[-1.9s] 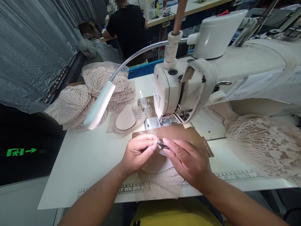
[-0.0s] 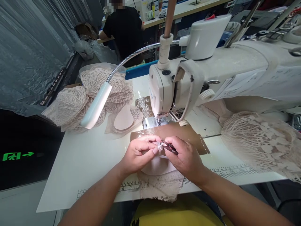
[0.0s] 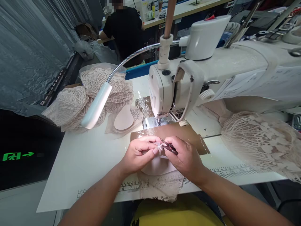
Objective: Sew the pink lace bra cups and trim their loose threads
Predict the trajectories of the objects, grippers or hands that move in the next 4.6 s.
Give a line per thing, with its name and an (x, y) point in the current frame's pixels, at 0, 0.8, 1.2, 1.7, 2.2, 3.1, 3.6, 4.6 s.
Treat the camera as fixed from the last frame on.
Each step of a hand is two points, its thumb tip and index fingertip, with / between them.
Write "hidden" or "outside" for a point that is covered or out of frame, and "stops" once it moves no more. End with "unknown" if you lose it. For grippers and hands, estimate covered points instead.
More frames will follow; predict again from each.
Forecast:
metal thread snips: (170, 148) (165, 145) (162, 144) (162, 143) (160, 149) (163, 144) (160, 144) (170, 149)
left hand: (158, 150)/(164, 153) (153, 144)/(160, 147) (154, 144)/(156, 153) (154, 145)/(160, 147) (155, 146)/(160, 151) (153, 145)/(157, 152) (155, 146)/(157, 156) (158, 151)/(164, 154)
right hand: (166, 146)/(167, 148) (165, 146)/(161, 136) (165, 146)/(162, 137) (164, 146)/(161, 136) (164, 153)/(158, 142) (164, 146)/(163, 137) (164, 147)/(160, 138) (162, 147)/(160, 145)

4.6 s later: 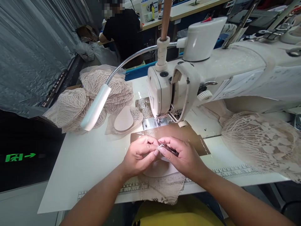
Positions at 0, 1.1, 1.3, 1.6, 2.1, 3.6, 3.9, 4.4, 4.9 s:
metal thread snips: (170, 150) (173, 146) (173, 146) (173, 146) (173, 147) (173, 143) (173, 142) (171, 145) (171, 147)
left hand: (158, 152)/(164, 155) (156, 148)/(162, 149) (156, 149)/(162, 150) (156, 150)/(162, 148) (153, 146)/(152, 143) (154, 145)/(147, 156) (152, 145)/(153, 144) (152, 146)/(153, 149) (158, 151)/(159, 153)
right hand: (161, 148)/(159, 145) (165, 144)/(162, 140) (163, 146)/(161, 139) (163, 146)/(166, 148) (164, 145)/(164, 147) (164, 143)/(162, 147) (164, 144)/(164, 150) (162, 146)/(164, 153) (162, 147)/(166, 155)

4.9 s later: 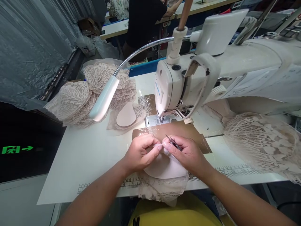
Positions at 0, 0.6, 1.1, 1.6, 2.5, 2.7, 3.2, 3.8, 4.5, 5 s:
metal thread snips: (174, 143) (175, 142) (176, 143) (175, 143) (174, 140) (174, 140) (174, 140) (173, 140) (175, 139) (186, 133)
left hand: (161, 147)/(162, 149) (157, 139)/(153, 142) (162, 146)/(161, 139) (164, 148)/(159, 145) (158, 140)/(148, 141) (156, 138)/(147, 139) (159, 143)/(158, 135) (158, 141)/(153, 143) (157, 138)/(153, 144) (156, 137)/(152, 143)
right hand: (166, 143)/(170, 152) (165, 143)/(173, 150) (167, 144)/(178, 149) (165, 145)/(173, 149) (163, 146)/(167, 146) (164, 146)/(167, 147) (164, 146)/(168, 147) (163, 146)/(167, 149) (166, 141)/(166, 143) (185, 134)/(183, 128)

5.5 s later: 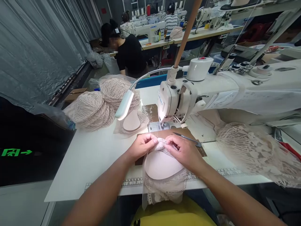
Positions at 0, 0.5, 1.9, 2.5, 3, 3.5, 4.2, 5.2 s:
left hand: (160, 139)/(156, 145) (160, 144)/(160, 142) (164, 145)/(157, 143) (166, 146)/(162, 141) (162, 148)/(160, 149) (158, 149)/(157, 150) (160, 154)/(161, 158) (160, 139)/(156, 139)
right hand: (166, 143)/(167, 147) (168, 143)/(169, 148) (166, 143)/(168, 150) (166, 145)/(165, 147) (172, 147)/(169, 149) (173, 151)/(170, 153) (174, 151)/(172, 155) (167, 148)/(172, 150)

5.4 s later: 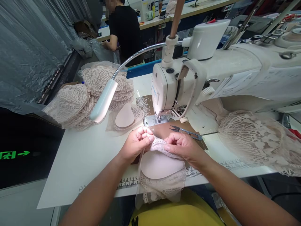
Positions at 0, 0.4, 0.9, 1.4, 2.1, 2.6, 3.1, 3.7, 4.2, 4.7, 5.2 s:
pink lace bra cup: (162, 169) (162, 168) (162, 168) (162, 170) (164, 168) (160, 169) (160, 168) (158, 168) (156, 167) stops
metal thread snips: (187, 132) (187, 132) (187, 132) (187, 132) (187, 132) (187, 132) (187, 132) (177, 128) (161, 141) stops
left hand: (154, 136)/(151, 135) (155, 139)/(154, 134) (156, 140)/(155, 135) (157, 140)/(155, 135) (163, 152)/(155, 153) (160, 143)/(156, 151) (159, 145)/(160, 150) (155, 140)/(159, 145) (154, 138)/(158, 141) stops
right hand: (163, 147)/(169, 147) (163, 146)/(169, 147) (164, 142)/(161, 139) (163, 142)/(161, 150) (163, 142)/(163, 146) (163, 141)/(163, 148) (164, 139)/(165, 146) (188, 137)/(179, 129) (166, 147)/(161, 134) (167, 143)/(162, 133) (167, 143)/(162, 134)

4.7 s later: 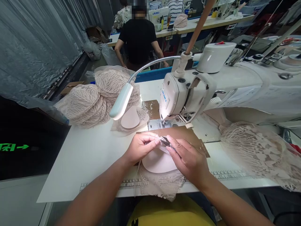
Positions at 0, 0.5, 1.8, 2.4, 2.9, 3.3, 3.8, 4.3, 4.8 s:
metal thread snips: (166, 142) (166, 142) (177, 141) (167, 142) (165, 143) (166, 144) (166, 143) (171, 145) (175, 151)
left hand: (160, 141)/(164, 143) (160, 141)/(164, 144) (162, 144)/(164, 146) (162, 144)/(166, 145) (162, 144)/(166, 145) (161, 144)/(166, 145) (161, 144)/(166, 145) (162, 144)/(166, 146) (166, 150)/(171, 151)
right hand: (171, 147)/(167, 137) (171, 146)/(168, 137) (175, 145)/(171, 135) (170, 147)/(168, 138) (172, 147)/(166, 138) (172, 149)/(166, 139) (171, 149)/(166, 139) (172, 147)/(168, 137) (170, 148)/(167, 148)

